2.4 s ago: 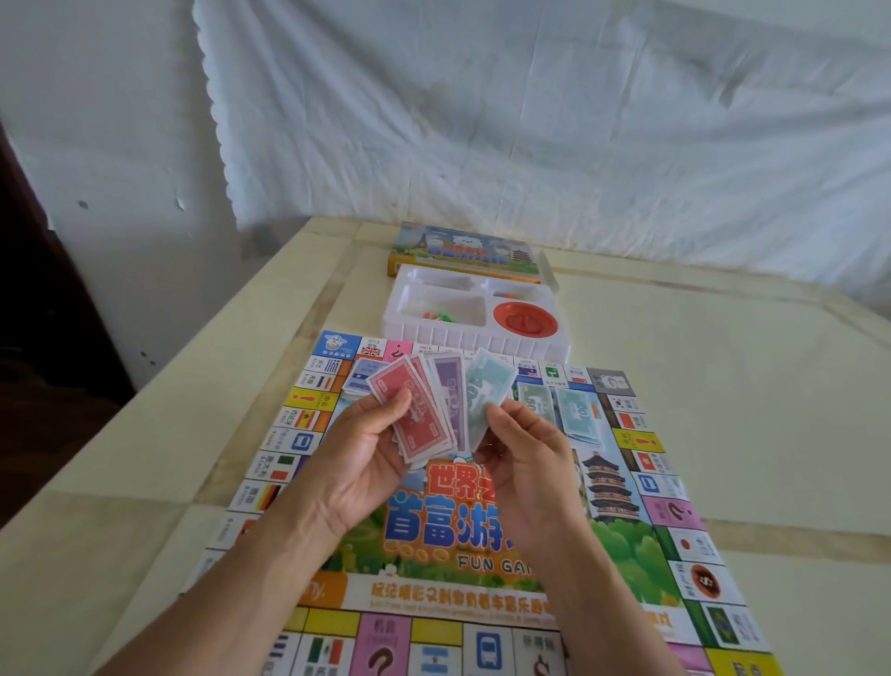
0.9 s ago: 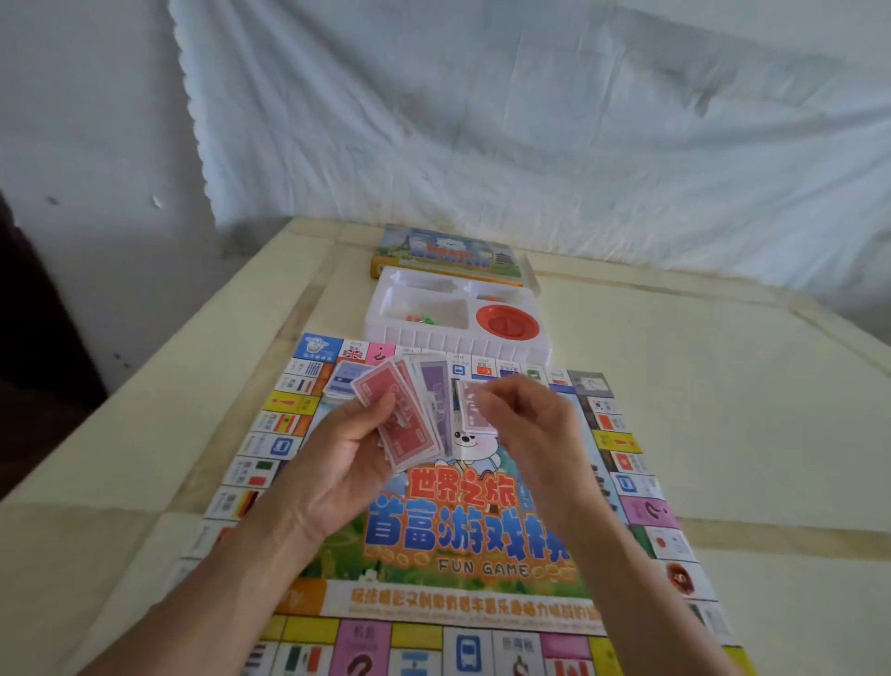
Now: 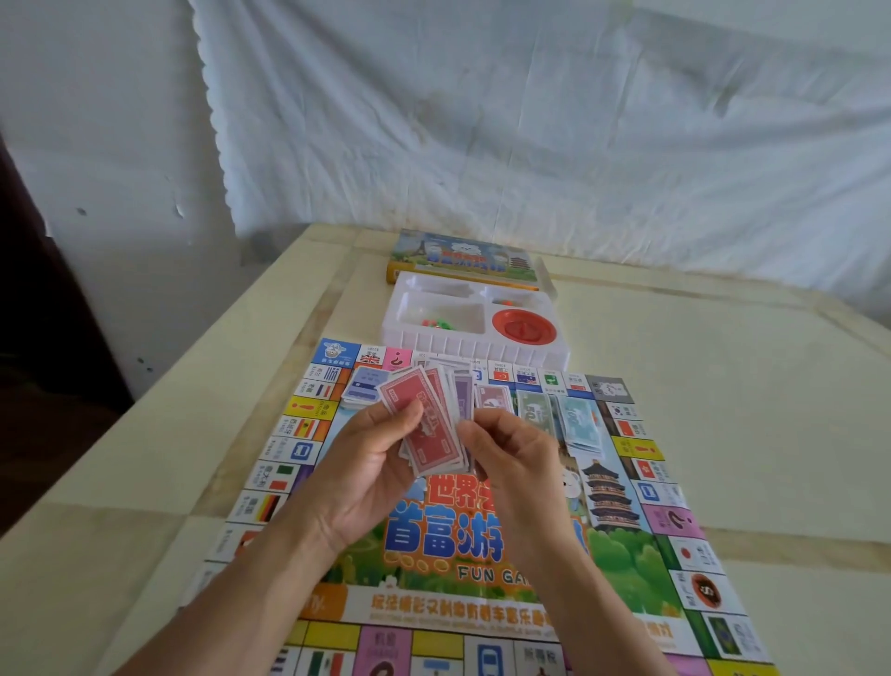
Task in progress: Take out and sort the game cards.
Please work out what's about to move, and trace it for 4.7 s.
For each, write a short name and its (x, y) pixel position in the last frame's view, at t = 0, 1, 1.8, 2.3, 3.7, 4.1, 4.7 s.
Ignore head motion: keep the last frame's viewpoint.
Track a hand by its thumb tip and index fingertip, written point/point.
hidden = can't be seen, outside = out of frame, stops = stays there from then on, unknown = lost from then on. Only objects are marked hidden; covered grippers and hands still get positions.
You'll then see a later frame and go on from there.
fanned bunch of play money: (426, 421) (433, 417) (428, 418) (422, 418) (384, 449) (389, 458) (324, 434)
purple play banknotes: (462, 404) (478, 405) (485, 413) (487, 412) (496, 496) (445, 478) (358, 457)
green play banknotes: hidden hidden hidden (454, 412) (412, 435) (423, 449) hidden
red play banknotes: (419, 421) (426, 419) (421, 420) (416, 418) (374, 451) (380, 460) (315, 435)
left hand: (423, 405)/(451, 395) (427, 402)/(463, 393) (422, 402)/(452, 394) (415, 403)/(445, 394) (377, 428)/(405, 419) (383, 437)/(416, 434) (312, 415)/(339, 410)
right hand: (461, 420)/(448, 428) (462, 419)/(466, 433) (479, 415)/(475, 408) (484, 413)/(487, 381) (507, 497)/(507, 511) (438, 486)/(443, 488) (383, 446)/(386, 458)

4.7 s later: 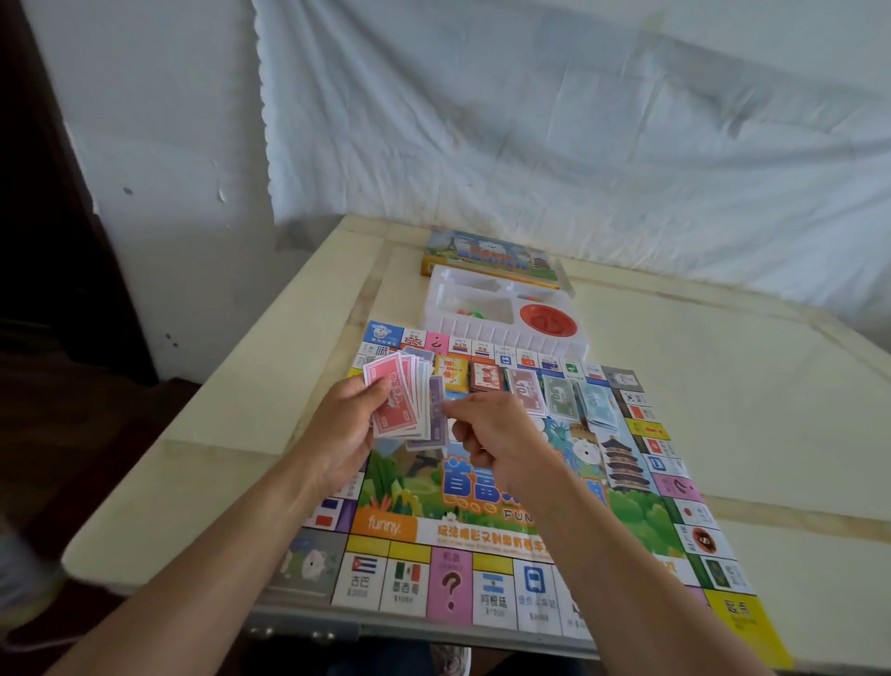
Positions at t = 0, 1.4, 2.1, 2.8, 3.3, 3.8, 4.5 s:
fanned bunch of play money: (397, 396) (412, 381) (485, 371) (483, 377) (459, 360) (467, 370) (443, 353)
purple play banknotes: (433, 413) (416, 420) stops
green play banknotes: hidden (441, 375) (532, 374) (529, 386) (546, 381) (545, 381) (495, 429)
red play banknotes: (390, 396) (404, 380) (482, 371) (480, 377) (454, 359) (460, 370) (439, 356)
left hand: (388, 379)/(409, 377) (403, 364)/(432, 361) (484, 360)/(505, 355) (484, 362)/(503, 357) (459, 346)/(475, 336) (459, 355)/(484, 342) (447, 342)/(445, 313)
right hand: (443, 409)/(447, 419) (448, 374)/(446, 373) (546, 376)/(548, 355) (534, 381)/(538, 361) (546, 381)/(545, 375) (546, 380)/(542, 367) (518, 437)/(499, 409)

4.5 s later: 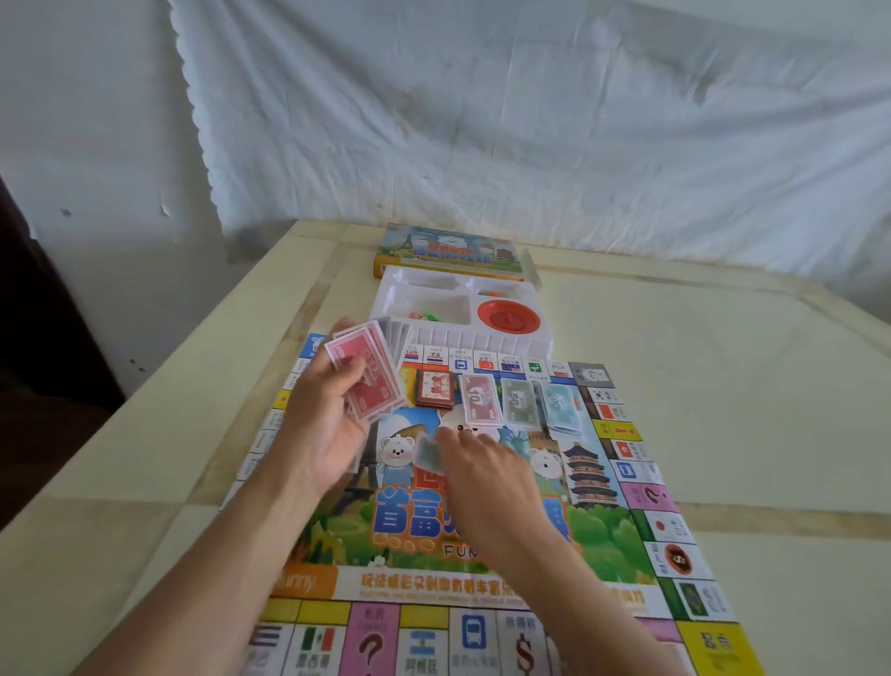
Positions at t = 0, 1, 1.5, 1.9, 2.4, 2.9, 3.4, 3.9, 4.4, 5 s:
fanned bunch of play money: (368, 369) (299, 457) (310, 449) (248, 423) (260, 418) (265, 419) (316, 429) (313, 427) (311, 427) (409, 391)
purple play banknotes: (296, 465) (296, 465) (296, 465) (296, 465) (317, 452) (377, 457) (399, 463) stops
green play banknotes: (433, 452) (397, 450) (355, 436) (280, 414) (284, 425) (289, 429) (341, 446) (337, 447) (343, 440) (343, 440)
red play banknotes: (363, 372) (292, 458) (306, 459) (245, 430) (256, 421) (262, 423) (313, 436) (309, 435) (307, 435) (413, 395)
grey-violet play banknotes: (397, 342) (301, 394) (316, 394) hidden hidden hidden hidden hidden hidden (404, 335)
left hand: (369, 357)/(369, 323) (336, 425)/(354, 422) (352, 430)/(355, 411) (285, 417)/(283, 401) (287, 421)/(279, 402) (290, 426)/(282, 405) (341, 440)/(318, 417) (333, 437)/(317, 418) (327, 438)/(315, 420) (427, 371)/(452, 376)
right hand: (459, 458)/(437, 428) (403, 447)/(403, 437) (367, 433)/(361, 425) (395, 439)/(336, 422) (373, 455)/(312, 431) (415, 462)/(361, 440) (415, 468)/(365, 438) (418, 468)/(363, 434) (433, 443)/(409, 412) (434, 399)/(436, 393)

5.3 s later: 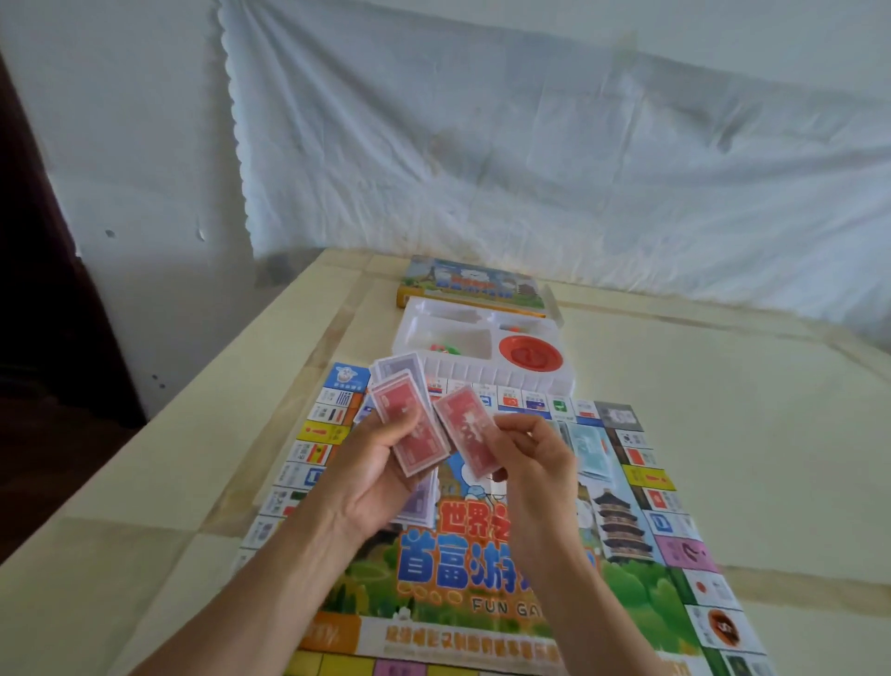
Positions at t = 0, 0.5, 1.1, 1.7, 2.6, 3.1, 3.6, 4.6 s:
fanned bunch of play money: (409, 420) (418, 434) (418, 431) (424, 424) (428, 419) (411, 413) (450, 420) (478, 549)
red play banknotes: (469, 432) (474, 423) (460, 432) (466, 431) (493, 433) (512, 460) (566, 544) hidden
grey-violet play banknotes: (400, 369) (409, 390) (413, 394) (417, 389) (435, 411) (414, 406) (456, 414) (545, 548)
left hand: (428, 408)/(440, 398) (438, 422)/(449, 412) (441, 433)/(447, 417) (447, 429)/(454, 409) (439, 426)/(454, 401) (422, 421)/(428, 399) (458, 435)/(467, 405) (510, 559)/(501, 535)
right hand: (486, 427)/(488, 423) (474, 440)/(481, 430) (466, 444)/(474, 461) (468, 442)/(462, 452) (481, 439)/(470, 442) (519, 476)/(506, 478) (589, 550)/(592, 550) (539, 548)/(529, 551)

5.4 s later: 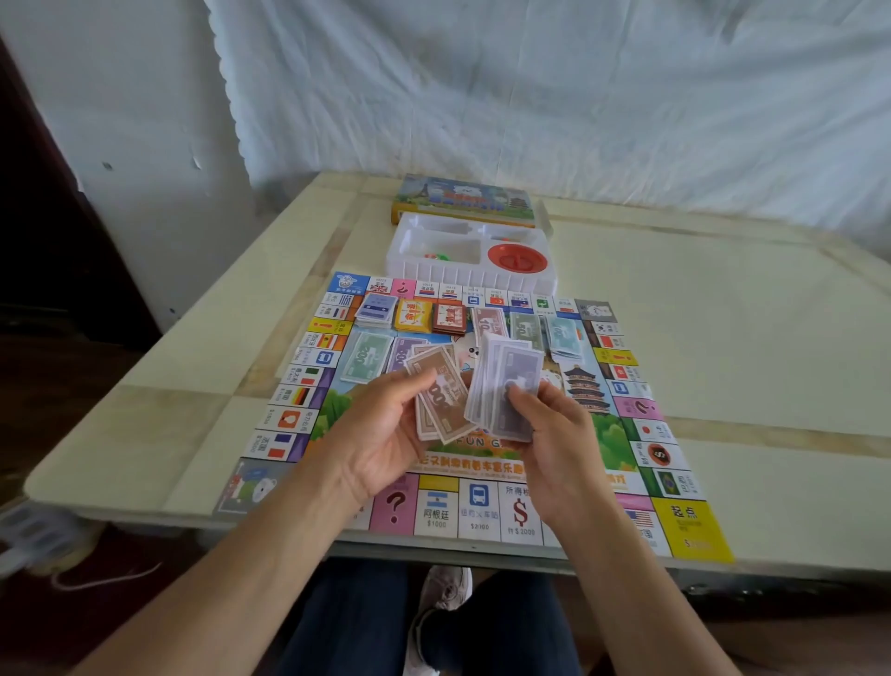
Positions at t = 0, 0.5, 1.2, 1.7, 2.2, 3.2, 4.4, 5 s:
fanned bunch of play money: (441, 394) (439, 394) (419, 395) (410, 405) (385, 400) (393, 406) (346, 378) (387, 377)
grey-violet play banknotes: (511, 390) (510, 394) (491, 398) (462, 417) (478, 404) (439, 408) (446, 365) (446, 363)
brown play banknotes: (441, 393) (441, 394) (420, 397) (411, 408) (387, 402) (393, 406) (348, 379) (388, 378)
left hand: (441, 374)/(464, 374) (437, 385)/(464, 374) (433, 379)/(451, 356) (423, 388)/(447, 371) (394, 387)/(418, 368) (432, 397)/(426, 394) (382, 362)/(390, 347) (386, 353)/(419, 344)
right hand: (506, 389)/(496, 386) (505, 389)/(491, 387) (499, 387)/(489, 397) (474, 407)/(475, 412) (485, 409)/(487, 423) (459, 407)/(460, 416) (478, 357)/(474, 356) (450, 346)/(452, 366)

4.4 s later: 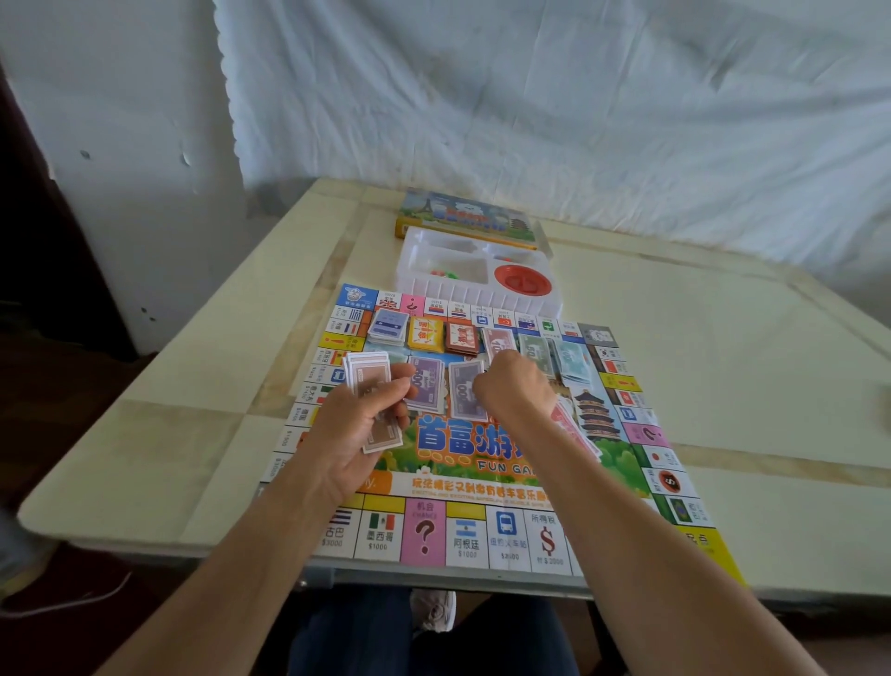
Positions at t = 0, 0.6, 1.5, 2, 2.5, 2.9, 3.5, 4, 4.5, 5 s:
fanned bunch of play money: (373, 401) (419, 402) (461, 427) (470, 432) (462, 434) (404, 423) (441, 439) (454, 433) (432, 431) (425, 431)
red play banknotes: (572, 431) (572, 431) (572, 431) (572, 431) (572, 431) (572, 431) (572, 431) (572, 431) (557, 430) (553, 424)
grey-violet play banknotes: (468, 389) (488, 391) stops
brown play banknotes: (374, 403) (420, 404) (510, 419) (533, 421) (532, 422) (498, 454) (489, 462) (508, 433) (483, 429) (477, 418)
left hand: (410, 386)/(417, 370) (420, 378)/(451, 370) (479, 415)/(496, 398) (447, 390)/(498, 391) (473, 420)/(478, 407) (423, 409)/(443, 389) (453, 430)/(480, 417) (504, 431)/(506, 430) (478, 431)/(474, 423) (474, 425)/(470, 412)
right hand: (496, 381)/(493, 380) (480, 373)/(483, 393) (509, 428)/(493, 431) (531, 431)/(517, 437) (532, 433)/(528, 447) (523, 451)/(526, 459) (513, 456)/(520, 474) (506, 447)/(505, 458) (548, 453)/(581, 429) (562, 459)/(568, 435)

